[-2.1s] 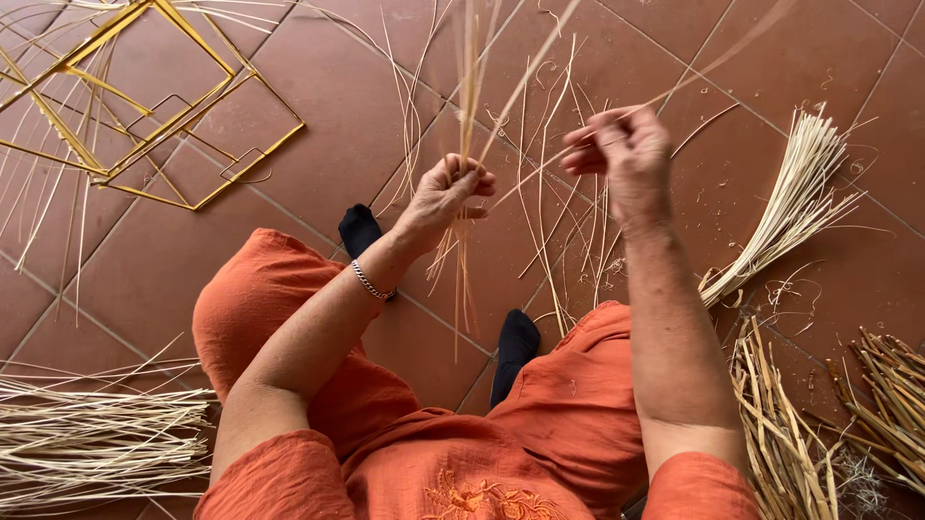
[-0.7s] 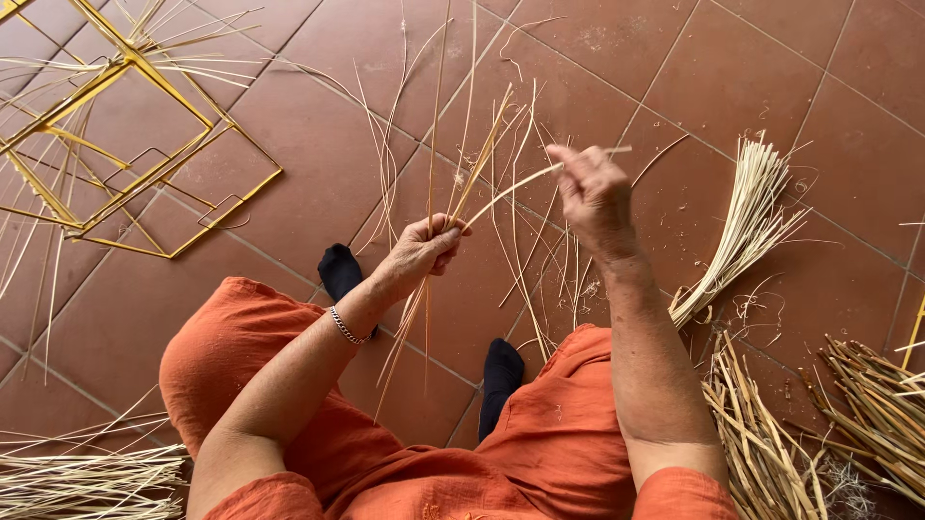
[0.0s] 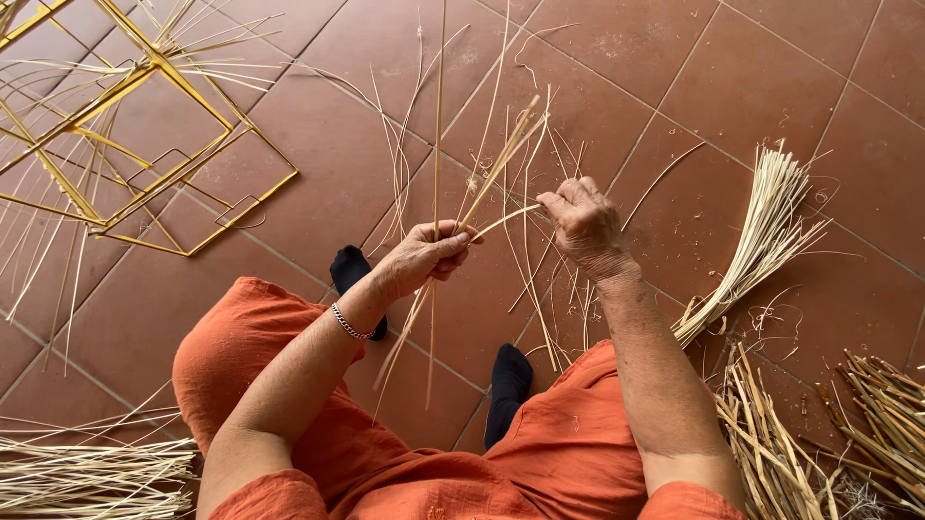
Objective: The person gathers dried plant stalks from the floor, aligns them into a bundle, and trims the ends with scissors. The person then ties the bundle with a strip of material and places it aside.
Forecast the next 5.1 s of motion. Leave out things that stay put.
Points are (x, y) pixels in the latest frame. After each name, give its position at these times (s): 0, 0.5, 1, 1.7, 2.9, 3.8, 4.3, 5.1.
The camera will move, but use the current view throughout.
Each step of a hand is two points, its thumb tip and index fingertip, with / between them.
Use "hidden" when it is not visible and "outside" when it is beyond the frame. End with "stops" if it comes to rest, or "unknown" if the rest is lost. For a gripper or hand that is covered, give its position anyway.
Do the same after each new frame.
bundle of pale split stalks: (462, 217) (455, 227) (469, 233) (629, 174) (545, 171) (496, 209) (616, 166) (601, 157)
left hand: (467, 234)/(480, 242) (465, 238)/(476, 231) (465, 234)/(487, 243) (447, 202)/(466, 196) (441, 185)/(459, 188) (431, 172)/(442, 185) (409, 205)/(413, 207) (479, 177)/(489, 187)
right hand: (546, 207)/(544, 201) (672, 174)/(663, 163) (512, 216)/(501, 200) (618, 178)/(614, 177) (534, 207)/(530, 209) (489, 239)/(485, 242) (599, 179)/(593, 183) (584, 169)/(581, 171)

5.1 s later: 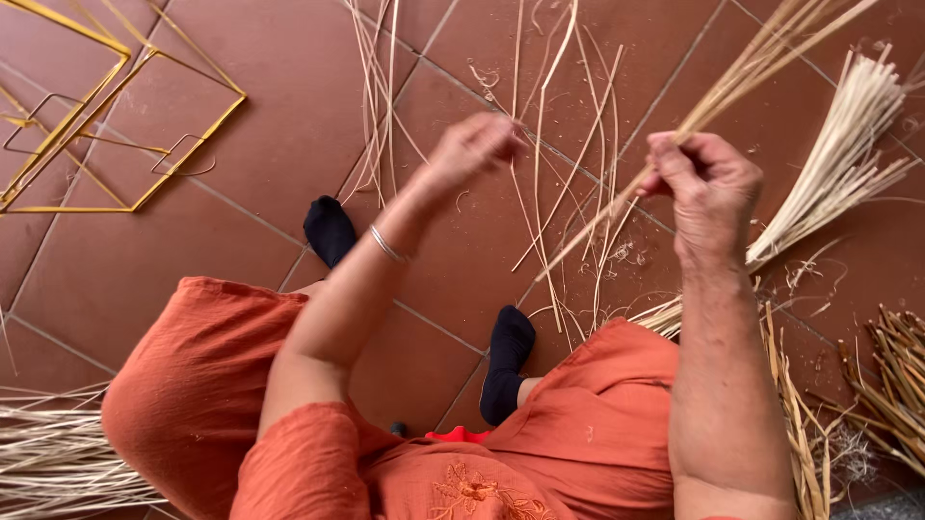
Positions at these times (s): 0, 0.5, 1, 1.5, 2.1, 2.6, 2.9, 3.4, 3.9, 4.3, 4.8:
bundle of pale split stalks: (694, 123) (605, 115) (561, 153) (510, 155) (468, 152) (480, 166) (475, 162) (481, 174) (480, 178) (487, 177) (526, 186)
long curved pale strip: (732, 192) (732, 192) (732, 192) (732, 192) (732, 192) (718, 207) (740, 245) (723, 223) stops
left hand: (503, 128)/(515, 135) (593, 163)/(613, 166) (587, 220)/(608, 228) (500, 217)/(511, 209) (451, 232)/(457, 222) (475, 227)/(484, 230) (461, 223)/(469, 224) (476, 225)/(482, 228) (474, 229)/(481, 234) (484, 224)/(490, 231) (521, 238)/(523, 242)
right hand: (664, 141)/(659, 141) (718, 161)/(661, 140) (650, 231)/(581, 205) outside/(887, 253) (569, 310)/(580, 309) (586, 296)/(588, 293) (625, 322)/(636, 316) (591, 256)/(591, 258) (580, 236)/(585, 237) (613, 239)/(616, 238) (516, 256)/(518, 255)

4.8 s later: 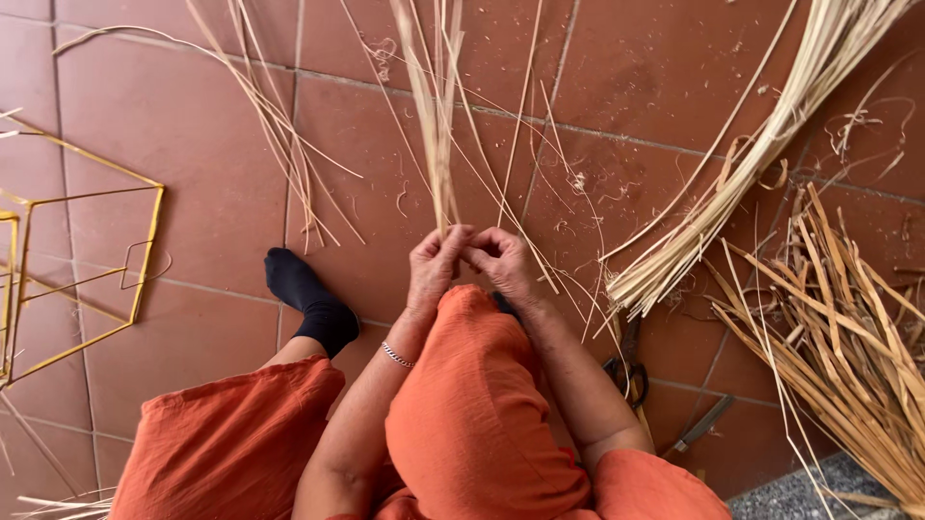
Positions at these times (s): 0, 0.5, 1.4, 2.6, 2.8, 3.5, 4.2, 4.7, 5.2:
bundle of pale split stalks: (439, 159) (327, 164) (409, 152) (401, 139) (394, 150) (347, 160) (374, 167) (366, 157) (316, 146)
thin strip with tangled knot: (577, 182) (577, 182) (577, 182) (577, 182) (577, 182) (577, 182) (577, 182) (568, 158) (673, 58)
left hand: (459, 229)/(466, 228) (372, 204)/(390, 209) (437, 195)/(445, 194) (433, 186)/(449, 185) (430, 194)/(442, 191) (378, 206)/(394, 207) (412, 222)/(413, 225) (403, 218)/(408, 219) (362, 202)/(374, 195)
right hand: (463, 249)/(466, 247) (514, 221)/(526, 211) (479, 147)/(484, 145) (519, 217)/(479, 213) (504, 195)/(469, 197) (495, 223)/(500, 227) (539, 164)/(539, 169) (566, 183)/(572, 188) (667, 90)/(687, 62)

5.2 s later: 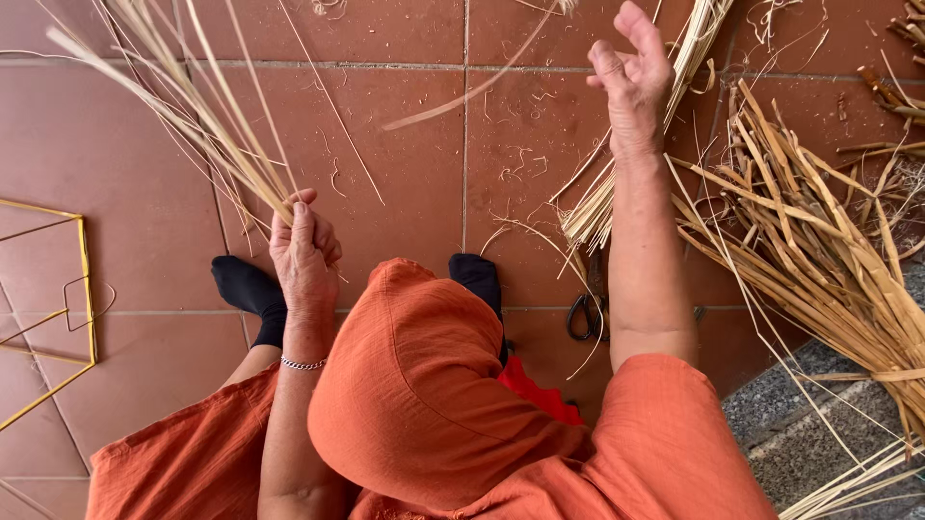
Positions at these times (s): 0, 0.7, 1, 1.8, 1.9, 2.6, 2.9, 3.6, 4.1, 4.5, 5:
bundle of pale split stalks: (238, 152) (289, 165) (296, 160) (338, 163) (342, 154) (337, 127) (361, 150) (375, 178) (371, 203) (358, 206) (337, 200)
thin strip with tangled knot: (556, 7) (494, 72) stops
left hand: (300, 204)/(312, 195) (334, 217)/(343, 208) (326, 218)/(340, 209) (365, 217)/(372, 209) (368, 194)/(375, 187) (357, 154)/(363, 142) (382, 193)/(391, 187) (385, 257)/(390, 251) (382, 220)/(392, 229) (370, 233)/(380, 238) (349, 234)/(354, 234)
right hand: (598, 44)/(615, 12) (561, 196)/(562, 196) (580, 122)/(586, 104) (465, 203)/(469, 205) (435, 200)/(437, 199) (437, 142)/(391, 152) (418, 157)/(383, 162) (368, 216)/(367, 222) (393, 279)/(387, 275) (460, 263)/(454, 254) (589, 324)/(605, 317)

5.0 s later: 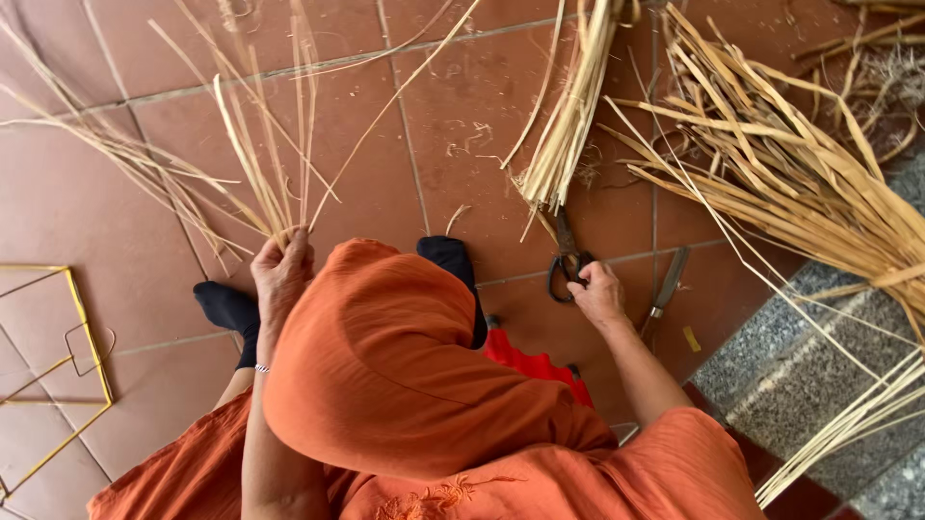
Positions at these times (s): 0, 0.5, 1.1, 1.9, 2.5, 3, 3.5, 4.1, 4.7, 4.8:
bundle of pale split stalks: (282, 202) (256, 221) (243, 231) (262, 238) (278, 248) (272, 246) (281, 252) stops
black scissors: (568, 257) (576, 268) (463, 172) (392, 153) (377, 162) (348, 158) (371, 163) (355, 166) (367, 165) (370, 158)
left hand: (300, 233)/(307, 233) (279, 241)/(287, 244) (271, 249)/(276, 250) (284, 258)/(291, 259) (297, 268)/(305, 274) (290, 266)/(301, 264) (304, 269)/(309, 269) stops
right hand: (571, 285)/(585, 275) (575, 282)/(594, 269) (491, 169)/(476, 175) (412, 159)/(420, 172) (405, 176)/(404, 176) (376, 171)/(381, 176) (399, 175)/(399, 171) (380, 179)/(397, 186) (395, 183)/(401, 178) (396, 174)/(399, 172)

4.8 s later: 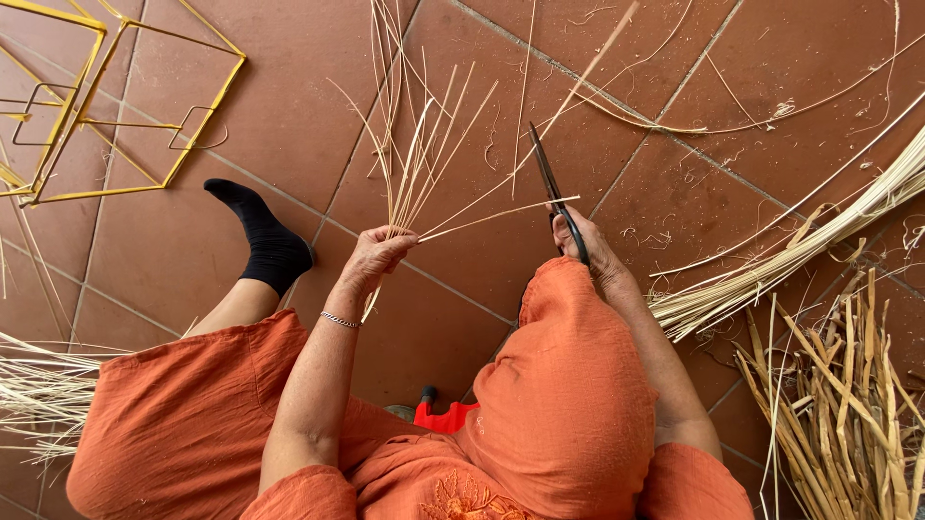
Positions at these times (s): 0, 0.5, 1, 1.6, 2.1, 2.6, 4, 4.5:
bundle of pale split stalks: (403, 205) (404, 208) (398, 172) (398, 166) (394, 160) (331, 172) (511, 109) (590, 94)
black scissors: (559, 202) (562, 206) (576, 207) (548, 214) (535, 203) (551, 226) (525, 211) (525, 211)
small bunch of thin strips: (386, 69) (386, 69) (386, 69) (386, 69) (386, 69) (386, 69) (386, 69) (389, 36)
left hand: (415, 238)/(413, 239) (413, 235)/(415, 242) (409, 189)/(421, 182) (412, 185)/(424, 178) (408, 184)/(417, 173) (352, 173)/(359, 176) (487, 150)/(470, 124) (439, 98)/(389, 101)
right hand: (554, 216)/(547, 205) (557, 211)/(554, 218) (559, 225)/(568, 206) (537, 245)/(554, 211) (524, 239)/(543, 198) (548, 255)/(563, 222) (507, 208)/(496, 221) (547, 192)/(528, 198)

